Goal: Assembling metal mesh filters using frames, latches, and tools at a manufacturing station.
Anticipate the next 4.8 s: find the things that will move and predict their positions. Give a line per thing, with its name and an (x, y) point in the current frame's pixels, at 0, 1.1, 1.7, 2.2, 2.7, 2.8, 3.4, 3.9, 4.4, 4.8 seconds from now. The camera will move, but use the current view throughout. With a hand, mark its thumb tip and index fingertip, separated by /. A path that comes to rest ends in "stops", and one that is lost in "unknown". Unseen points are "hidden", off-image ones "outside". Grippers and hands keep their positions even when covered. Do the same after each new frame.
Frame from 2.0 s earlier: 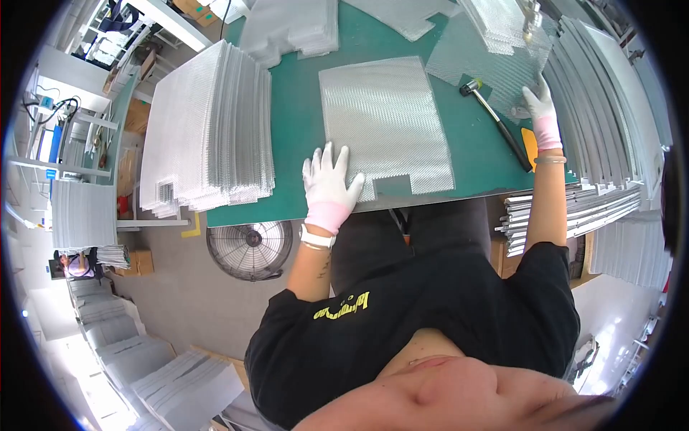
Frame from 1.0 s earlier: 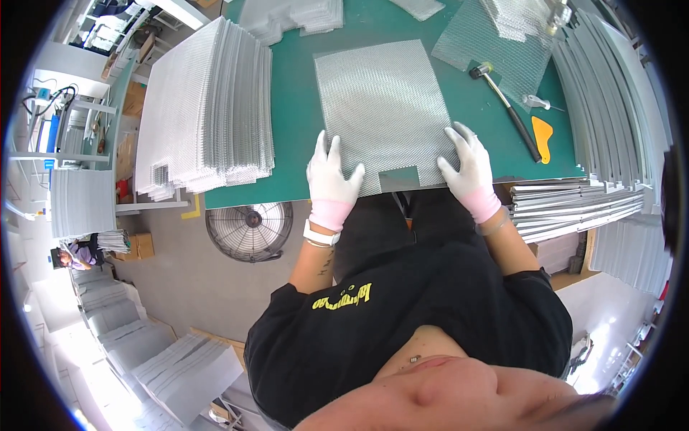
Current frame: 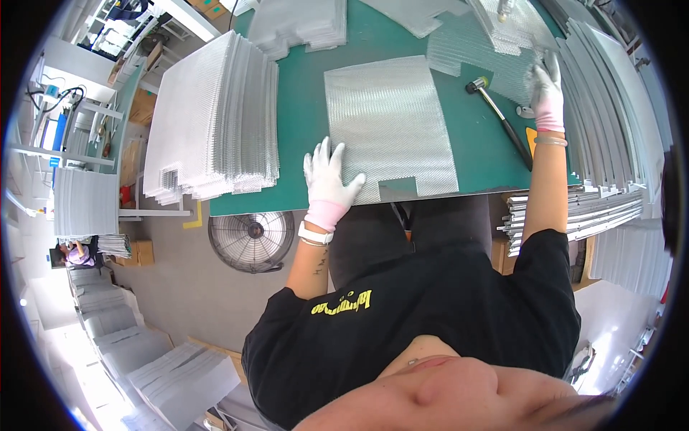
coarse notched mesh sheet: (487, 56) (387, 119) (387, 129) (385, 126) (371, 115) stops
left hand: (362, 176)/(342, 145) (358, 165)/(319, 134) (359, 166)/(326, 136) (360, 168)/(326, 137) (364, 158)/(354, 131) stops
right hand: (536, 66)/(548, 51) (442, 154)/(455, 114) (436, 158)/(448, 121) (439, 155)/(448, 123) (329, 11)/(347, 9) (319, 12)/(337, 11) (308, 24)/outside outside outside (330, 12)/outside

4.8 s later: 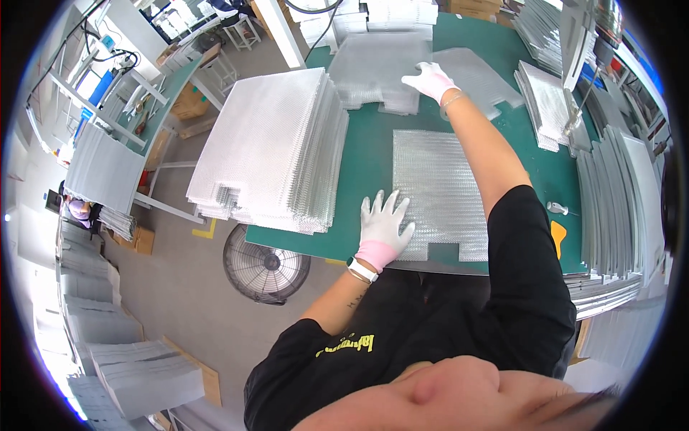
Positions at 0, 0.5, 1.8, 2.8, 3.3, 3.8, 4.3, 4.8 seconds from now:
fine translucent mesh sheet: (381, 69) (394, 63) (442, 197) stops
right hand: (408, 79)/(421, 65) (428, 39)/(420, 23) (487, 248)/(494, 226) (476, 239)/(481, 220) (461, 243)/(463, 227) (467, 246)/(484, 216) (521, 156)/(533, 143) (547, 107)/(564, 114)

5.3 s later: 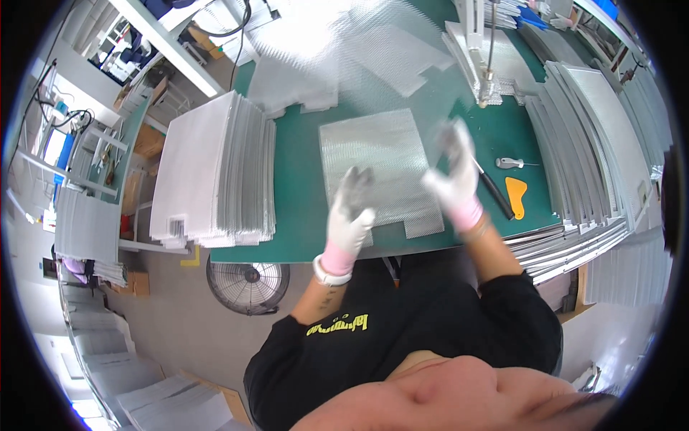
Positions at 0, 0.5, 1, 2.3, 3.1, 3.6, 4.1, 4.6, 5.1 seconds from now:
layered stack of notched metal mesh: (379, 175) (379, 175) (378, 177) (419, 190) stops
coarse notched mesh sheet: (361, 97) (380, 197) (375, 184) hidden hidden hidden hidden hidden hidden
left hand: (377, 204)/(363, 172) (360, 229)/(324, 197) (364, 211)/(333, 182) (322, 200)/(322, 173) (414, 196)/(425, 163) (468, 237)/(485, 205) (460, 235)/(477, 201) (444, 236)/(459, 198) (453, 232)/(474, 197)
right hand: (423, 167)/(453, 120) (438, 217)/(457, 168) (423, 197)/(439, 160) (514, 321)/(522, 315) (485, 343)/(487, 336) (524, 307)/(523, 307) (562, 298)/(574, 297) (562, 284)/(567, 279) (544, 291)/(564, 274)

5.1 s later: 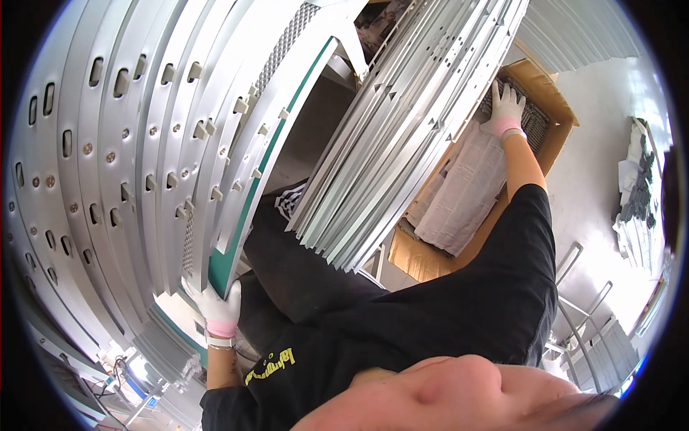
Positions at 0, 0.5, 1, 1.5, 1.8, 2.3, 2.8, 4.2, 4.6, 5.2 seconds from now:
layered stack of notched metal mesh: (181, 315) (181, 315) (181, 315) (181, 315) (181, 315) (181, 315) (181, 315) (181, 315) (174, 292) (179, 307)
bunch of gray-green latches: (497, 106) (499, 94) (514, 105) (219, 332) (124, 190) (127, 167) stops
bunch of gray-green latches: hidden hidden hidden (521, 159) (521, 159) (521, 159) (523, 113) (164, 331) (142, 199) (146, 190)
left hand: (229, 284)/(194, 262) (230, 285)/(194, 263) (238, 282)/(199, 262) (240, 282)/(210, 260) (250, 271)/(210, 245) (247, 272)/(211, 249) (238, 278)/(203, 256) (236, 303)/(194, 292) (198, 329)/(183, 322) (216, 344)/(202, 340)
right hand: (486, 126)/(496, 80) (491, 103)/(500, 71) (497, 117)/(523, 93) (229, 334)/(189, 321) (136, 199)/(111, 180) (276, 297)/(255, 296) (513, 117)/(529, 116) (194, 292)/(149, 291) (168, 185)/(131, 182) (141, 187)/(127, 172)

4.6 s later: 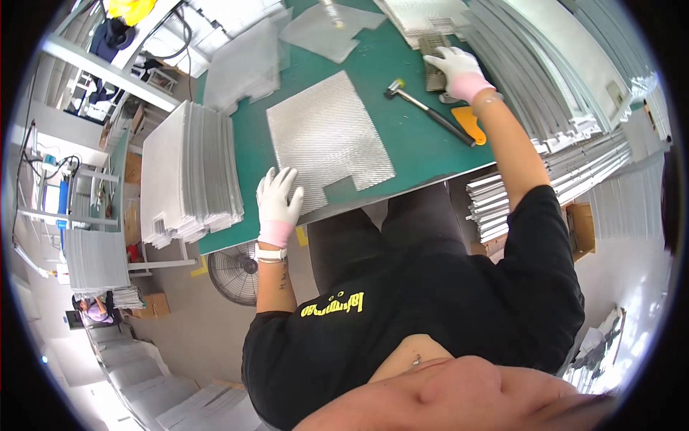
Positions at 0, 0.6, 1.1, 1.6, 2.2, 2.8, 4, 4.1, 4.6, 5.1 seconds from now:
layered stack of notched metal mesh: (327, 140) (330, 153) (337, 154) (336, 154) (337, 155) (337, 158) (333, 160) (333, 161) (348, 168) (348, 179)
single gray-green latch: hidden (460, 65) (370, 241) (368, 244) (369, 222) (373, 223) (366, 218) (367, 220) (404, 223) (405, 226)
left hand: (303, 191)/(294, 171) (314, 219)/(305, 202) (306, 224)/(319, 234) (313, 224)/(328, 231) (336, 219)/(345, 217) (341, 223)/(347, 221) (355, 228)/(367, 226) (359, 253)/(364, 249) (382, 201)/(382, 171) (385, 214)/(386, 185)
right hand: (448, 92)/(429, 59) (462, 76)/(461, 61) (360, 236)/(359, 222) (359, 241)/(362, 227) (368, 219)/(359, 216) (370, 220)/(370, 214) (380, 208)/(377, 216) (374, 215)/(370, 226) (407, 206)/(396, 209) (402, 209)/(398, 206)

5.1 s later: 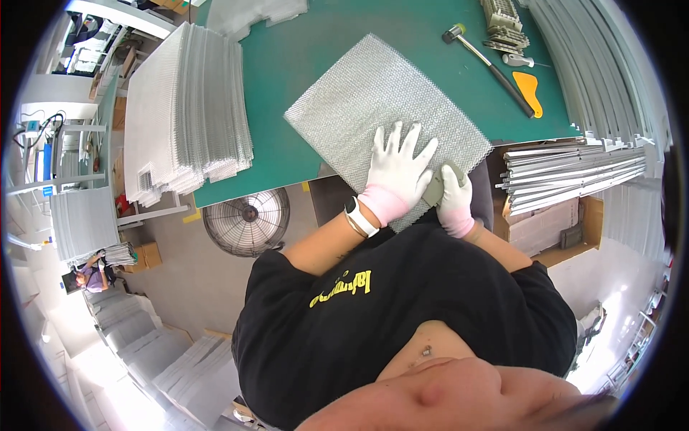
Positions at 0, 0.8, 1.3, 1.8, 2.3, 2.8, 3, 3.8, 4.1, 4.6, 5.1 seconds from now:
layered stack of notched metal mesh: (384, 124) (382, 105) (388, 93) (388, 78) (388, 78) (388, 78) (388, 78) (388, 78) (387, 60) (382, 53) (383, 50)
single gray-green latch: (439, 185) (404, 169) (397, 157) (395, 133) (395, 133) (395, 133) (395, 133) (395, 133) (390, 114) (386, 101) (386, 93)
long aluminum frame strip: hidden hidden hidden (577, 162) (493, 162) (469, 253) (489, 251) (474, 212) (474, 208) (472, 210) (470, 214)
left hand: (428, 171)/(432, 139) (299, 93)/(302, 87) (356, 106)/(328, 73) (424, 211)/(439, 201) (428, 159)/(434, 142) (289, 158)/(315, 165) (331, 164)/(355, 174) (438, 133)/(462, 135) (448, 105)/(458, 103) (443, 94)/(446, 90) (446, 86)/(448, 83)
right hand: (443, 167)/(438, 163) (442, 104)/(451, 84) (517, 191)/(516, 175) (518, 184)/(517, 179) (424, 210)/(421, 201) (639, 197)/(628, 197) (608, 88)/(593, 92) (467, 162)/(477, 129) (478, 154)/(475, 125) (470, 154)/(466, 127) (465, 161)/(466, 132)

